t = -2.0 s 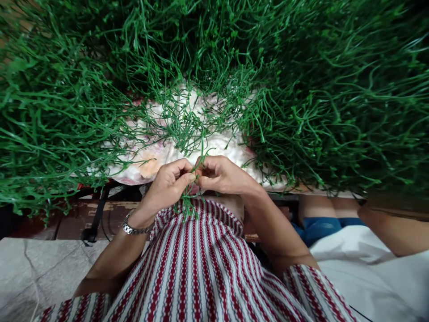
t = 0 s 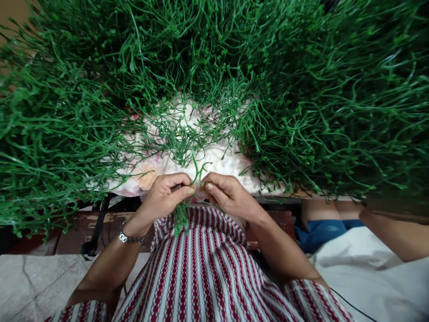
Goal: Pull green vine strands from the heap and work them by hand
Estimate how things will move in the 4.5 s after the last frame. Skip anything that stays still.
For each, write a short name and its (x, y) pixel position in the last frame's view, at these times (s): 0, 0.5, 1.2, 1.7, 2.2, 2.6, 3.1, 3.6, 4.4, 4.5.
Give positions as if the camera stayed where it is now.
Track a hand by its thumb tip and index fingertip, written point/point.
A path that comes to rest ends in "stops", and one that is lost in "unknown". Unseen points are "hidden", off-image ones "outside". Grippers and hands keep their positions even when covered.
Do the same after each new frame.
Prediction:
handful of green vine tips: hidden hidden hidden hidden hidden (216, 191) (206, 190) (210, 196) (206, 199) (207, 202)
left hand: (193, 188)/(186, 195) (199, 189)/(193, 195) (198, 181)/(196, 186) (201, 182)/(196, 188) (200, 180)/(196, 188) (192, 175)/(191, 181) (196, 178)/(194, 185) (195, 174)/(187, 187) (198, 182)/(198, 185) (199, 184)/(199, 187)
right hand: (204, 186)/(206, 196) (197, 202)/(206, 206) (196, 196)/(199, 191) (201, 192)/(204, 198) (201, 199)/(205, 206) (212, 195)/(208, 201) (195, 193)/(197, 196) (199, 200)/(198, 201) (205, 181)/(199, 195) (204, 182)/(198, 196)

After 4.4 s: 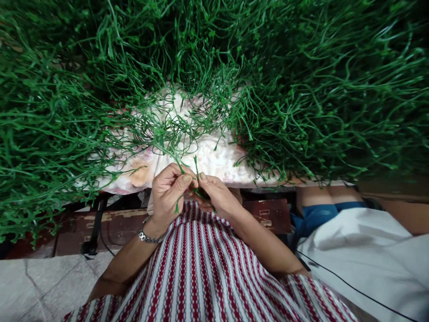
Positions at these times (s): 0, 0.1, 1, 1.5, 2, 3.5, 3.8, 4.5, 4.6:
branched green vine sprig: (184, 174) (185, 175) (186, 178) (182, 175) (181, 169) (190, 170) (194, 173) (166, 178) (163, 180)
handful of green vine tips: (201, 191) (202, 194) (206, 186) (206, 184) (194, 201) hidden hidden hidden hidden
left hand: (191, 174)/(191, 177) (191, 175)/(192, 179) (198, 187)/(200, 188) (190, 174)/(191, 177) (185, 166)/(181, 174) (197, 186)/(196, 198) (200, 190)/(199, 200) (171, 182)/(165, 194) (164, 185)/(159, 198)
right hand: (198, 172)/(194, 188) (198, 174)/(193, 188) (195, 200)/(201, 192) (196, 188)/(195, 189) (191, 207)/(190, 213) unknown

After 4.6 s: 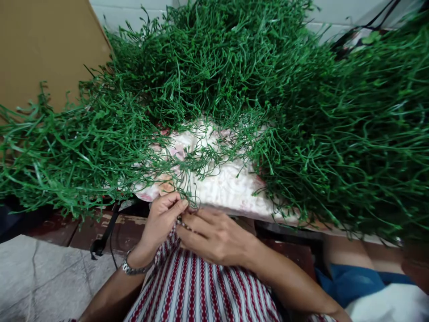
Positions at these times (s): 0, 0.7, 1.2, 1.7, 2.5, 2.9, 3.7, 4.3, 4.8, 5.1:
branched green vine sprig: (187, 196) (189, 208) (186, 203) (206, 219) (225, 216) (223, 218) (222, 221) (219, 230) (218, 221) (215, 219)
left hand: (187, 200)/(180, 211) (183, 206)/(180, 217) (181, 206)/(165, 217) (198, 217)/(180, 223) (223, 210)/(226, 210) (222, 215)/(230, 213) (221, 214)/(221, 220) (220, 217)/(221, 225) (222, 202)/(219, 204) (220, 200)/(218, 200)
right hand: (187, 236)/(183, 228) (200, 153)/(191, 146) (241, 172)/(225, 167) (230, 203)/(227, 198) (230, 218)/(230, 211) (229, 215)/(227, 212) (235, 214)/(230, 214) (225, 221)/(230, 226) (223, 207)/(220, 203) (214, 213)/(215, 205)

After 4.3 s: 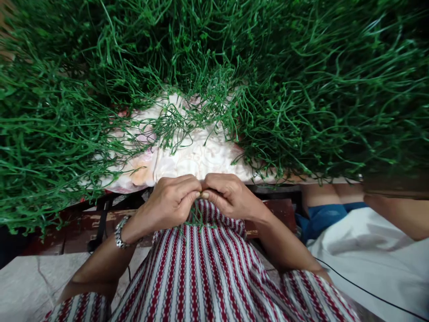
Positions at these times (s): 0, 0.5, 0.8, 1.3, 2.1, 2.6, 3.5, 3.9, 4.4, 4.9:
branched green vine sprig: (196, 204) (193, 196) (191, 195) (193, 199) (192, 196) (191, 197) (186, 188) (188, 184) (187, 181) (181, 192)
handful of green vine tips: hidden hidden hidden hidden (205, 177) (202, 181) (219, 177) (210, 164) (201, 175) (194, 188)
left hand: (196, 192)/(198, 199) (194, 176)/(193, 179) (193, 174)/(192, 175) (198, 191)/(195, 190) (197, 182)/(194, 184) (194, 178)/(191, 184) (188, 171)/(182, 176) (194, 167)/(190, 172) (192, 164)/(188, 168) (186, 158)/(179, 167)
right hand: (201, 194)/(208, 198) (197, 181)/(193, 177) (190, 189)/(190, 181) (198, 190)/(197, 188) (199, 182)/(198, 178) (192, 186)/(193, 187) (218, 178)/(216, 179) (207, 169)/(205, 167) (187, 182)/(195, 182) (190, 189)/(194, 193)

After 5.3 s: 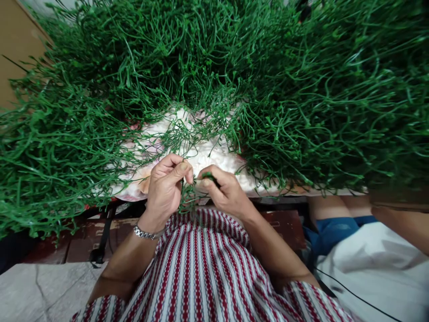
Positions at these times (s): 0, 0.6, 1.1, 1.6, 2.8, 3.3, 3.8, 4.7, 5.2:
branched green vine sprig: (187, 191) (192, 193) (190, 199) (190, 219) (185, 216) (188, 208) (187, 207) (176, 210) (184, 198)
handful of green vine tips: (208, 178) (206, 188) (205, 193) (209, 211) (224, 193) (216, 196) (206, 201) hidden hidden
left hand: (191, 162)/(187, 171) (195, 189)/(193, 187) (190, 197)/(194, 198) (197, 213)/(185, 229) (186, 215)/(177, 221) (195, 212)/(185, 218) (198, 202)/(192, 212) (183, 205)/(181, 210) (186, 172)/(181, 172)
right hand: (204, 181)/(202, 181) (195, 196)/(197, 192) (196, 199)/(197, 197) (198, 218)/(207, 221) (222, 191)/(225, 196) (208, 205)/(206, 202) (195, 216)/(201, 211) unknown

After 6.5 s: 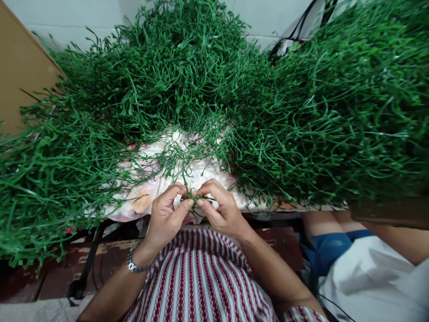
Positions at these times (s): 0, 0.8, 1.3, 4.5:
branched green vine sprig: (192, 197) (195, 210) (187, 234) hidden
left hand: (191, 198)/(190, 198) (193, 209)/(192, 211) (183, 229)/(182, 238) (145, 221)/(150, 215)
right hand: (198, 201)/(196, 200) (195, 212)/(198, 214) (192, 234)/(191, 237) (230, 153)/(226, 143)

